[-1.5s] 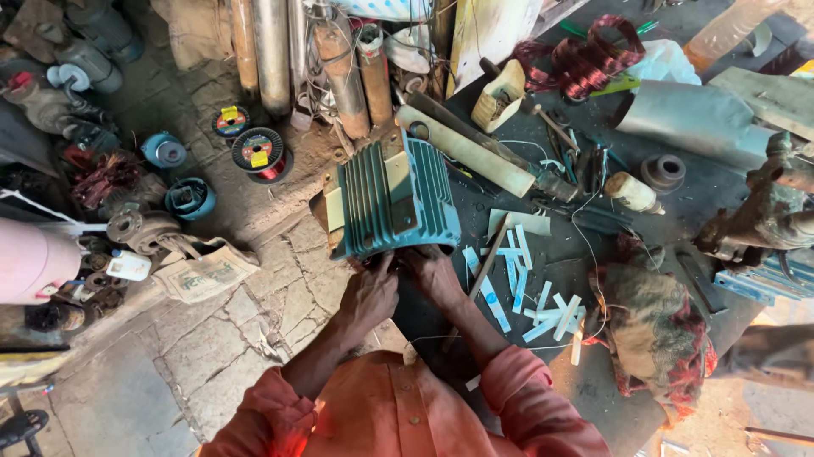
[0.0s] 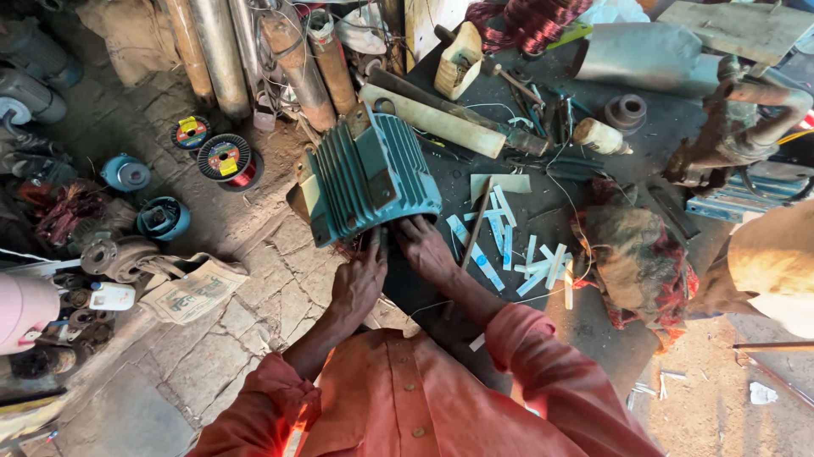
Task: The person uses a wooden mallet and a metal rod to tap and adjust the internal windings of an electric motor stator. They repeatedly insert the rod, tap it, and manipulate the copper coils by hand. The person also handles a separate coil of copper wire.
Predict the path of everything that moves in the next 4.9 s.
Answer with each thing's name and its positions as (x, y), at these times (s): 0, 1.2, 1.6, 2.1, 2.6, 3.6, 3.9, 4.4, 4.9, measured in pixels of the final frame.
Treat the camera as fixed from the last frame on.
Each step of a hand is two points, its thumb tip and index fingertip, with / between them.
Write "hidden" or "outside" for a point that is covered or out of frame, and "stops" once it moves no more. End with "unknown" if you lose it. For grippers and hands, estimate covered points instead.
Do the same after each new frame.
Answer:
left hand: (383, 268)/(381, 247) (384, 227)/(366, 225) (385, 231)/(364, 221) (381, 234)/(357, 229) (393, 246)/(384, 232) (395, 243)/(397, 221) (396, 240)/(393, 225) (406, 244)/(401, 226) (391, 254)/(389, 232)
right hand: (403, 243)/(393, 223) (395, 223)/(383, 217) (396, 225)/(387, 216) (398, 240)/(390, 234) (406, 246)/(394, 225) (403, 260)/(399, 239) (404, 254)/(398, 231) (407, 264)/(401, 241) (412, 259)/(407, 240)

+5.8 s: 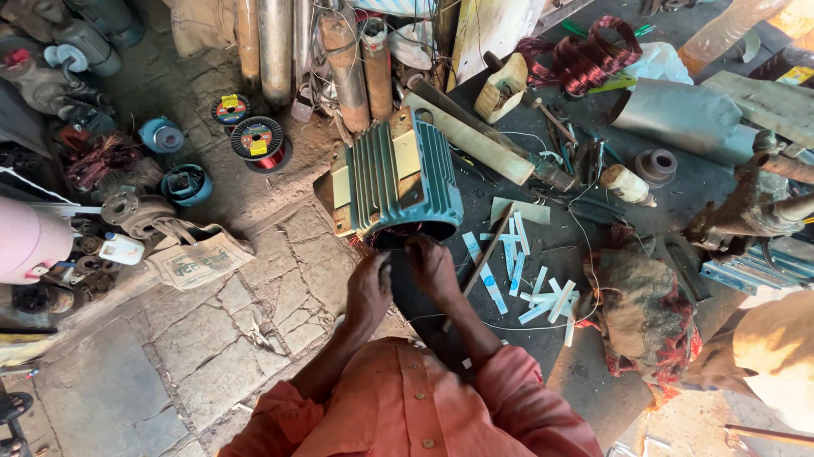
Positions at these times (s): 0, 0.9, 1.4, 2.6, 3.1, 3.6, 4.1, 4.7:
white binding string: (430, 316) (430, 316) (430, 316) (430, 316) (466, 316) (474, 302) (442, 291) (414, 280)
left hand: (386, 267)/(387, 245) (385, 239)/(380, 209) (382, 247)/(385, 220) (392, 240)/(396, 225) (412, 275)/(413, 254) (460, 320)/(456, 318) (416, 302)/(413, 302) (403, 283)/(405, 282)
right hand: (411, 249)/(410, 242) (413, 251)/(412, 233) (414, 248)/(411, 236) (421, 230)/(421, 226) (504, 317)/(504, 308) (491, 303)/(493, 300) (477, 286)/(489, 275) (417, 289)/(414, 269)

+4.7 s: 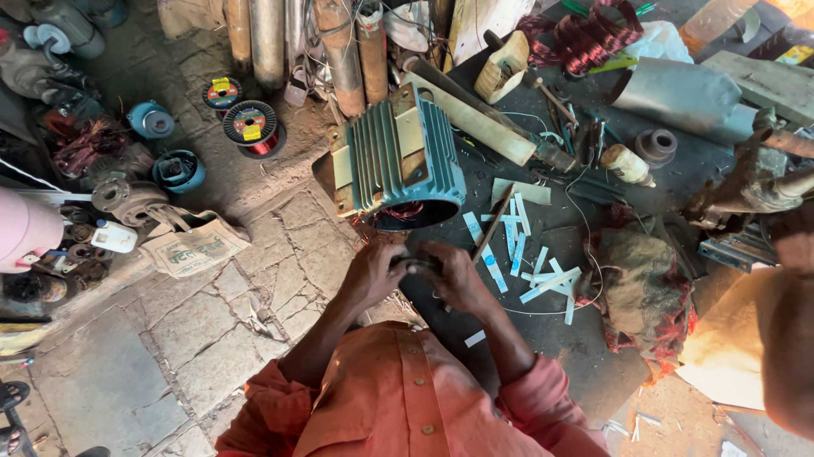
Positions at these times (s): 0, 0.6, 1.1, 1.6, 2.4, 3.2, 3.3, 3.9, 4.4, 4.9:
white binding string: (415, 261) (433, 238) (417, 243) (416, 259) (416, 230) (434, 259) (435, 258) (424, 263) (418, 267) (428, 253)
left hand: (403, 265)/(405, 265) (365, 242)/(359, 246) (388, 244)/(380, 234) (401, 257)/(397, 257) (404, 219)/(411, 218) (380, 219)/(395, 217) (380, 220)/(396, 215) (383, 218)/(402, 207) (385, 221)/(398, 214) (395, 232)/(403, 215)
right hand: (419, 269)/(415, 250) (525, 235)/(526, 235) (441, 243)/(435, 234) (426, 264)/(418, 234) (415, 215)/(416, 202) (393, 210)/(395, 185) (394, 209)/(394, 185) (406, 195)/(406, 176) (399, 202)/(406, 189) (394, 218)/(392, 219)

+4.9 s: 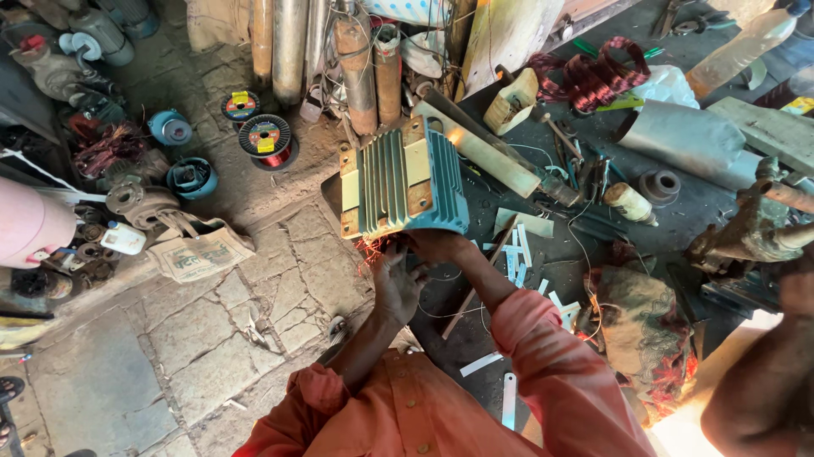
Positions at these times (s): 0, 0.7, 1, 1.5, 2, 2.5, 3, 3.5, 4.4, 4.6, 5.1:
white binding string: (430, 279) (423, 284) (421, 283) (424, 271) (412, 253) (404, 262) (399, 260) (397, 254) (406, 259) (407, 269) (406, 276)
left hand: (399, 256)/(408, 239) (392, 240)/(399, 237) (393, 249)/(402, 246) (430, 291)/(424, 288) (408, 249)/(405, 253) (408, 271)/(397, 242) (398, 266)/(391, 238) (395, 262)/(389, 238) (400, 247)/(398, 234) (403, 239)/(402, 234) (387, 240)/(394, 221)
right hand: (399, 242)/(397, 242) (393, 243)/(380, 232) (403, 240)/(393, 218) (429, 259)/(413, 251) (422, 234)/(424, 225) (410, 226)/(413, 229) (406, 225)/(405, 213) (401, 222)/(390, 208) (413, 245)/(413, 235) (411, 278)/(410, 277) (425, 271)/(431, 263)

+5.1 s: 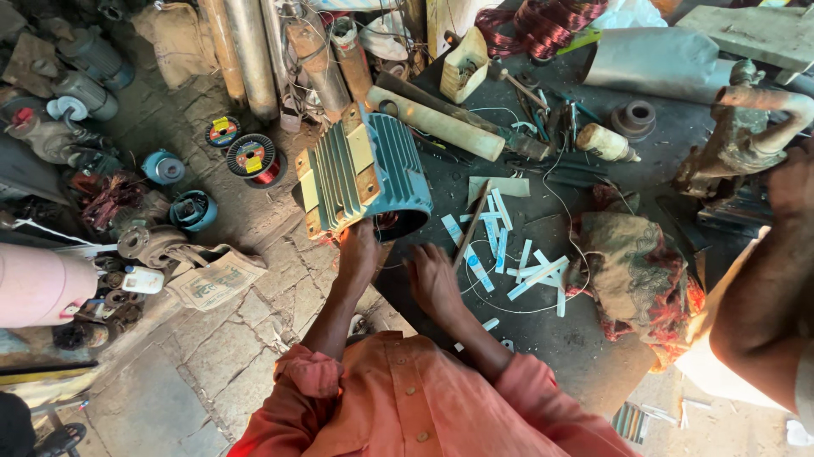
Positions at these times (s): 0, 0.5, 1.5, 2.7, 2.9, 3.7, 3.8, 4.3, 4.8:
cream cylindrical mallet: (435, 124) (435, 124) (435, 124) (425, 119) (435, 109) (419, 245) (425, 301) (396, 378) (459, 353)
dark metal rod: (463, 117) (463, 117) (463, 117) (448, 105) (468, 96) (473, 220) (468, 272) (429, 323) (411, 311)
white binding string: (393, 265) (386, 251) (395, 256) (401, 282) stops
left hand: (368, 233)/(371, 213) (374, 229)/(390, 199) (382, 219)/(376, 208) (374, 301)/(378, 276) (373, 303)/(377, 283) (442, 268)/(487, 230) (417, 330)/(473, 237) (388, 401)/(410, 325) (392, 368)/(381, 328)
right hand: (407, 257)/(412, 247) (386, 243)/(391, 231) (406, 211)/(401, 232) (454, 160)/(464, 104) (481, 150)/(485, 79) (523, 297)/(543, 212) (511, 305)/(495, 251) (485, 360)/(523, 339) (466, 338)/(464, 329)

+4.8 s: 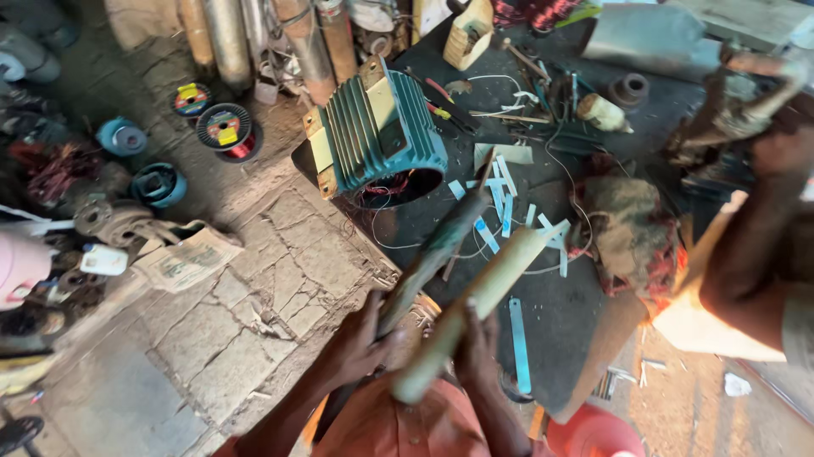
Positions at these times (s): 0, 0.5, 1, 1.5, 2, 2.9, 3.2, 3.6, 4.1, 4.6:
cream cylindrical mallet: (468, 314) (474, 290) (468, 292) (425, 277) (576, 247) (554, 209) (524, 206) (488, 239) (492, 209) (522, 233)
dark metal rod: (416, 277) (383, 301) (412, 309) (391, 307) (383, 294) (403, 296) (411, 293) (402, 303) (403, 290) (390, 303)
left hand: (399, 332)/(384, 294) (379, 286)/(389, 294) (408, 274)/(414, 268) (381, 270)/(394, 275) (377, 269)/(391, 283) (389, 280)/(419, 268) (392, 281)/(425, 271) (390, 298)/(419, 300) (391, 280)/(416, 275) (386, 286)/(400, 292)
right hand: (473, 299)/(468, 293) (463, 311)/(496, 263) (458, 318)/(489, 263) (431, 327)/(452, 258) (531, 281)/(596, 239) (527, 259)/(604, 210) (514, 243)/(545, 197) (509, 275)/(488, 227) (507, 251)/(529, 211) (511, 280)/(546, 221)

